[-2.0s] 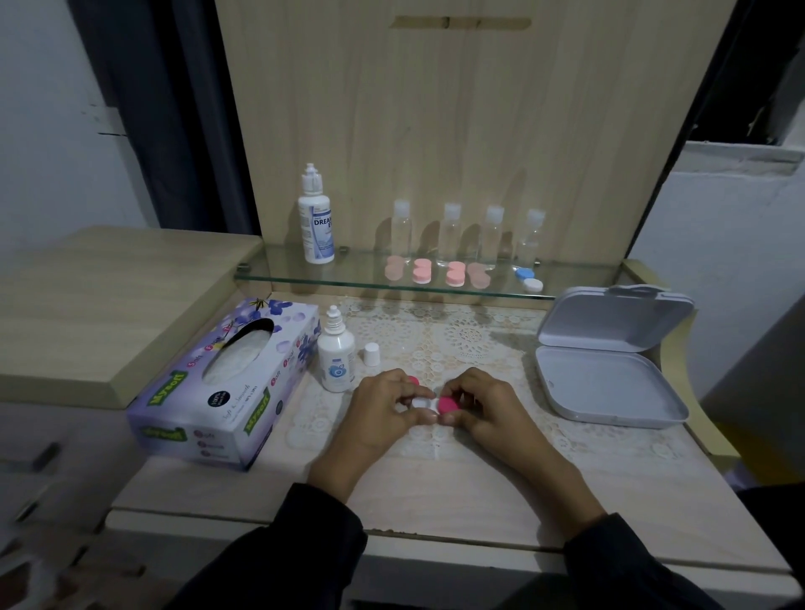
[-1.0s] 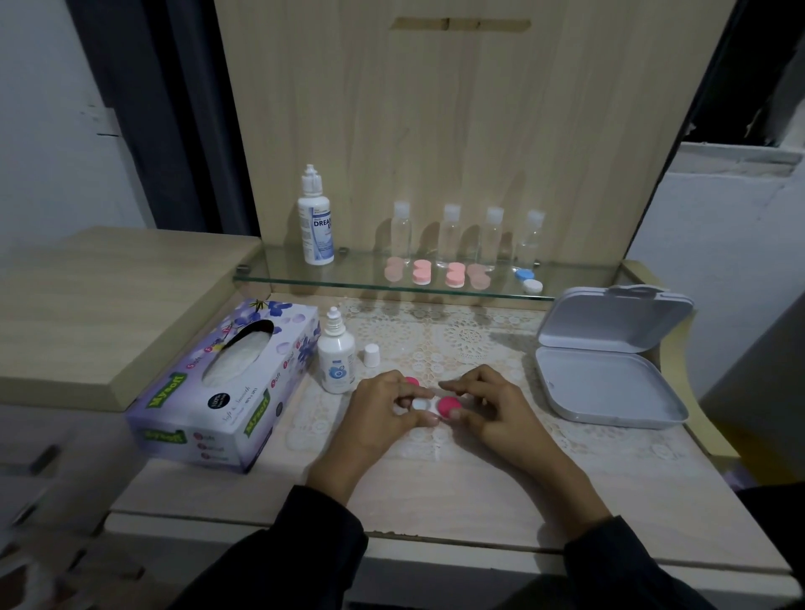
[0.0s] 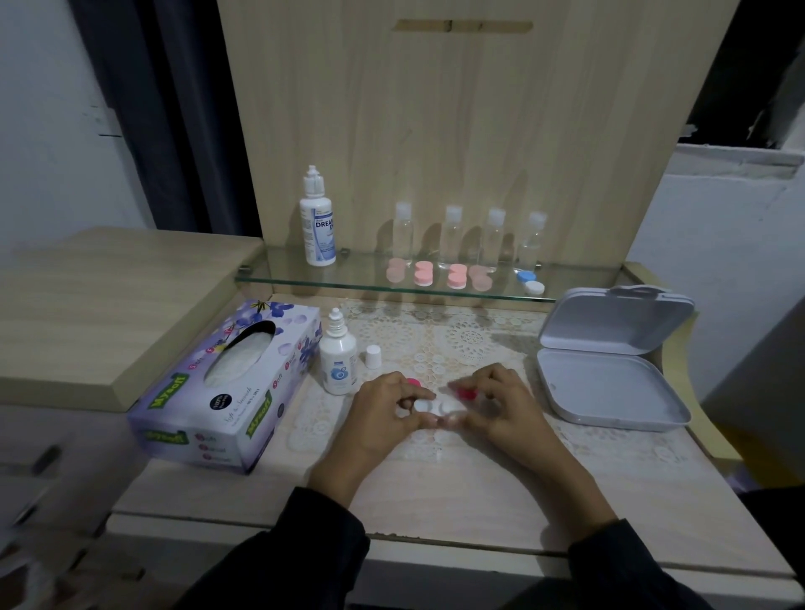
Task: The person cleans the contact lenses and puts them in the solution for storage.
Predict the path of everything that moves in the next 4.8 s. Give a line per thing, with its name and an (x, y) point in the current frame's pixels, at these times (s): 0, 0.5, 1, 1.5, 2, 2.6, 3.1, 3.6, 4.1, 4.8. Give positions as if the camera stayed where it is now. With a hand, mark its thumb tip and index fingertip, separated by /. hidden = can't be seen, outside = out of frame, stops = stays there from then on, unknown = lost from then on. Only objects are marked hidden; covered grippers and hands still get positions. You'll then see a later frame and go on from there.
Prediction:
white contact lens case base: (435, 407) (505, 371) (590, 377) (478, 401) (442, 421) (441, 420) (441, 421) (450, 422) (445, 423) (447, 411)
white tissue: hidden hidden hidden hidden hidden (259, 340) (373, 318) (448, 401) (447, 405) (423, 427)
left hand: (440, 420)/(435, 392) (439, 410)/(427, 374) (438, 410)/(430, 380) (420, 402)/(429, 379) (291, 361)/(322, 355) (236, 349)/(251, 355) (334, 331)/(340, 324) (435, 437)/(439, 424) (430, 430)/(427, 416) (434, 422)/(437, 394)
right hand: (443, 414)/(445, 384) (510, 384)/(518, 369) (596, 387)/(590, 365) (486, 406)/(488, 396) (450, 427)/(451, 404) (449, 430)/(449, 405) (449, 428)/(450, 406) (451, 428)/(459, 420) (449, 428)/(457, 418) (460, 417)/(462, 406)

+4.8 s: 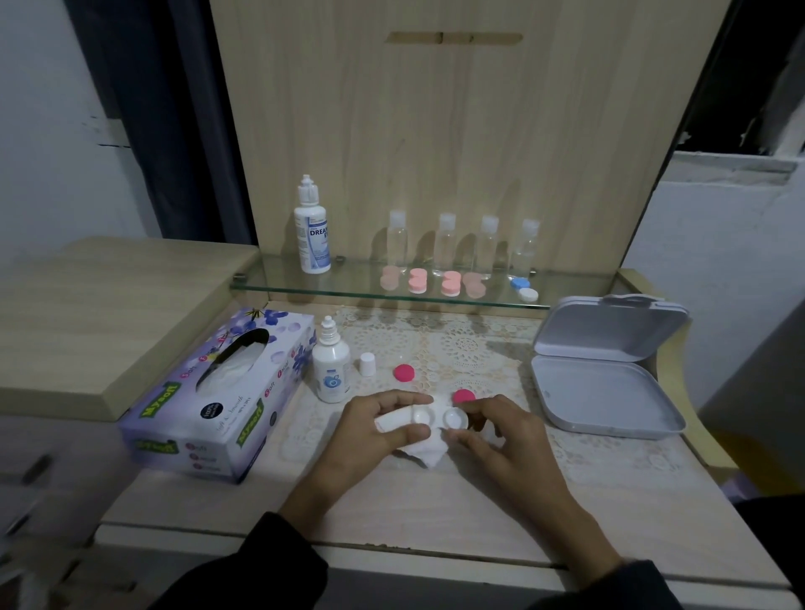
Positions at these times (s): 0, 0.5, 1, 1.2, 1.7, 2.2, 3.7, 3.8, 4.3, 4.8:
white contact lens case base: (439, 419) (443, 414) (439, 428) (439, 430) (435, 432) (437, 432) (426, 421) (429, 423) (403, 417) (412, 415)
white tissue: (415, 435) (408, 431) (428, 396) (423, 395) (427, 391) (479, 380) (439, 408) (442, 404) (410, 394) (446, 393)
left hand: (427, 430)/(429, 402) (420, 418)/(412, 402) (434, 435)/(437, 420) (433, 431)/(435, 421) (424, 406)/(427, 389) (432, 425)/(431, 400) (431, 425)/(430, 409) (432, 424)/(429, 416) (410, 401)/(409, 418) (413, 396)/(419, 409)
right hand: (451, 425)/(454, 414) (442, 427)/(454, 421) (438, 438)/(453, 431) (438, 440)/(455, 432) (434, 444)/(443, 400) (488, 400)/(483, 384) (446, 430)/(448, 435) (450, 417)/(454, 423) (414, 422)/(413, 412) (440, 407)/(439, 413)

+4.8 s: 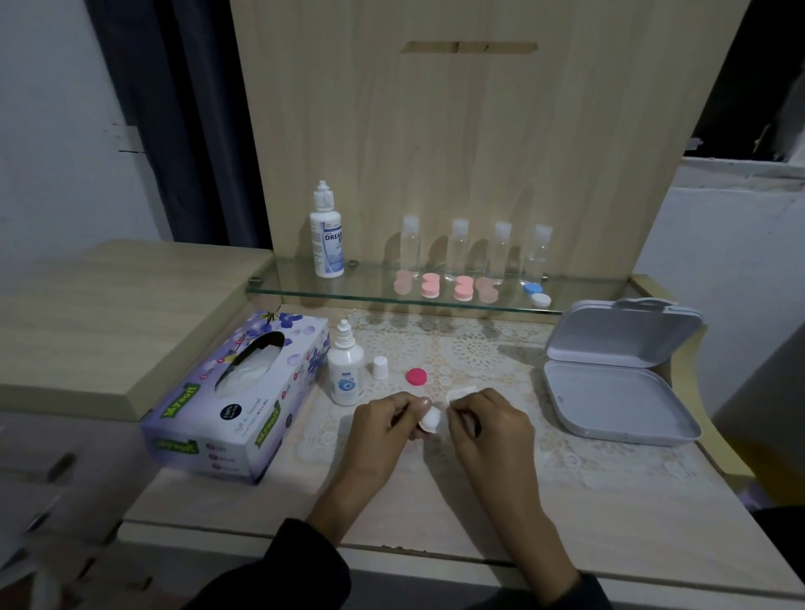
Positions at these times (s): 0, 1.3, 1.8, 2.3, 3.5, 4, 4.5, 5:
white contact lens case base: (428, 419) (432, 427) (413, 441) (413, 441) (413, 441) (448, 425) stops
white tissue: (460, 397) (483, 425) (285, 431) outside hidden hidden hidden hidden
small white solution bottle: (346, 369) (346, 369) (346, 369) (346, 369) (346, 369) (346, 369) (346, 370) (382, 409)
left hand: (428, 400)/(433, 413) (432, 433)/(433, 418) (204, 499)/(215, 489) outside (269, 468)/(283, 462) (443, 426)/(435, 401) (371, 384)/(325, 336) (385, 424)/(387, 376)
right hand: (455, 411)/(454, 417) (480, 404)/(480, 406) (280, 416)/(280, 419) outside (282, 428)/(270, 435) (453, 434)/(452, 404) (454, 432)/(458, 419) (453, 432)/(459, 419)

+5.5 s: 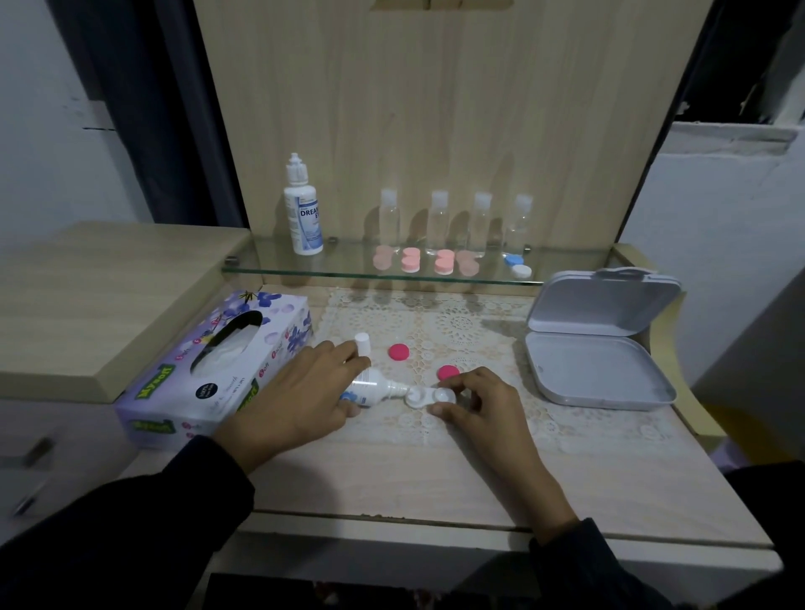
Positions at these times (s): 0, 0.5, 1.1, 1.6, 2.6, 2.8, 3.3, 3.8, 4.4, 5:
hot pink lens case cap: (398, 352) (398, 352) (398, 352) (398, 352) (398, 352) (398, 352) (398, 352) (398, 352) (395, 363) (413, 394)
small white solution bottle: (366, 387) (369, 387) (363, 384) (394, 381) (383, 384) (346, 356) (315, 355) stops
left hand: (366, 398)/(375, 352) (362, 400)/(372, 364) (368, 398)/(370, 349) (388, 394)/(409, 345) (388, 397)/(387, 356) (362, 371)/(341, 339) (335, 371)/(309, 331) (379, 404)/(389, 375) (396, 360)/(404, 349) (425, 400)/(425, 378)

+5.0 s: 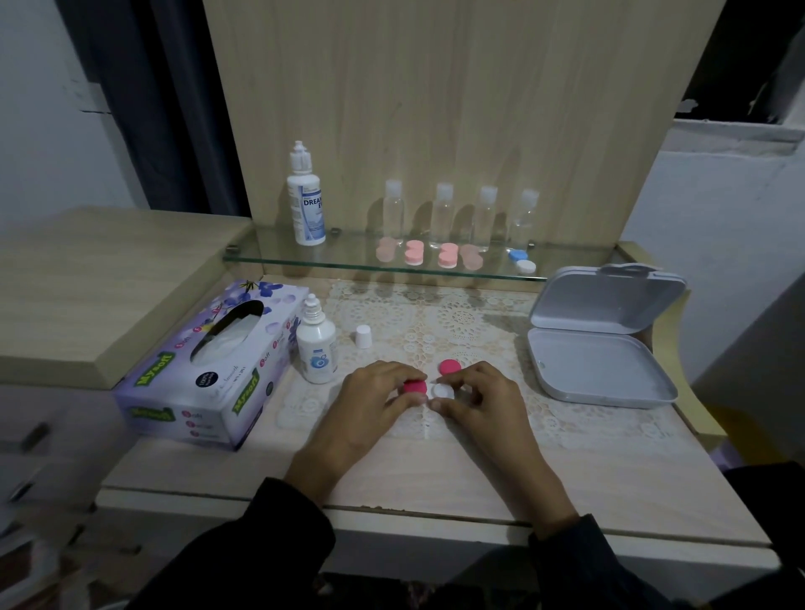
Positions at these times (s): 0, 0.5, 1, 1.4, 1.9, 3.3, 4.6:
hot pink lens case cap: (449, 367) (449, 367) (449, 367) (449, 367) (449, 367) (443, 384) (440, 393)
left hand: (427, 393)/(427, 371) (413, 395)/(436, 374) (409, 395)/(430, 381) (421, 395)/(424, 376) (428, 397)/(421, 378) (424, 397)/(420, 378) (422, 398)/(421, 378)
right hand: (430, 398)/(436, 381) (427, 400)/(434, 381) (429, 399)/(434, 380) (428, 399)/(434, 380) (428, 399)/(433, 378) (447, 383)/(434, 380) (425, 399)/(431, 368)

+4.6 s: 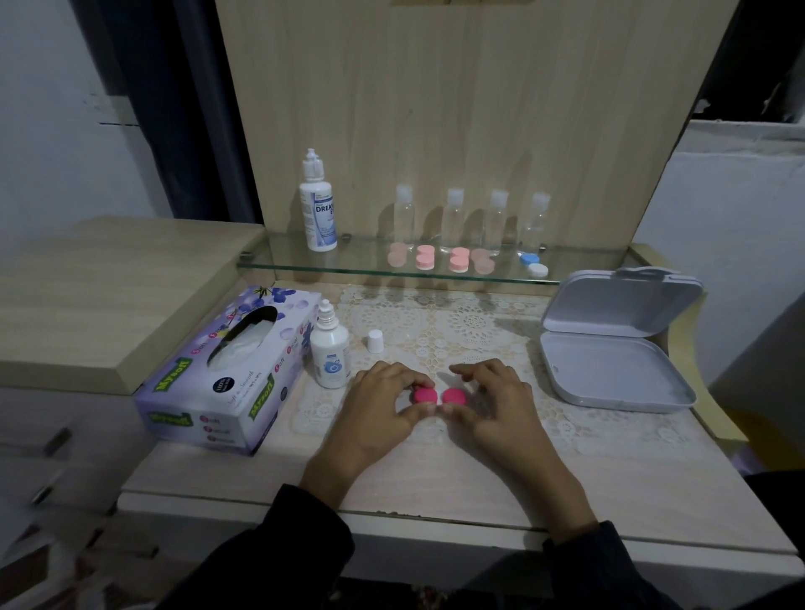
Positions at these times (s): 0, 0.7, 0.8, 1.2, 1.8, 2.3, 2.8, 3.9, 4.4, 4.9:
white contact lens case base: (439, 400) (438, 399) (439, 399) (439, 400) (457, 370) (509, 263) stops
hot pink lens case cap: (454, 397) (452, 398) (452, 397) (453, 396) (466, 374) (514, 262) (507, 266) stops
hot pink lens case cap: (425, 395) (423, 394) (424, 394) (424, 395) (451, 356) (503, 251) stops
blue and white lens case: (535, 264) (535, 264) (535, 264) (535, 264) (535, 264) (531, 262) (527, 260) (433, 393) stops
left hand: (435, 403)/(434, 383) (438, 402)/(434, 381) (437, 402)/(435, 382) (437, 402)/(434, 381) (428, 389)/(419, 353) (427, 390)/(420, 354) (427, 395)/(420, 356) (436, 393)/(438, 373) (437, 393)/(430, 376) (436, 401)/(428, 385)
right hand: (439, 403)/(444, 373) (442, 400)/(440, 379) (443, 402)/(439, 382) (447, 406)/(442, 390) (459, 372)/(463, 372) (510, 265)/(522, 271) (528, 285)/(537, 269) (453, 397)/(437, 382) (455, 400)/(434, 378) (461, 404)/(438, 380)

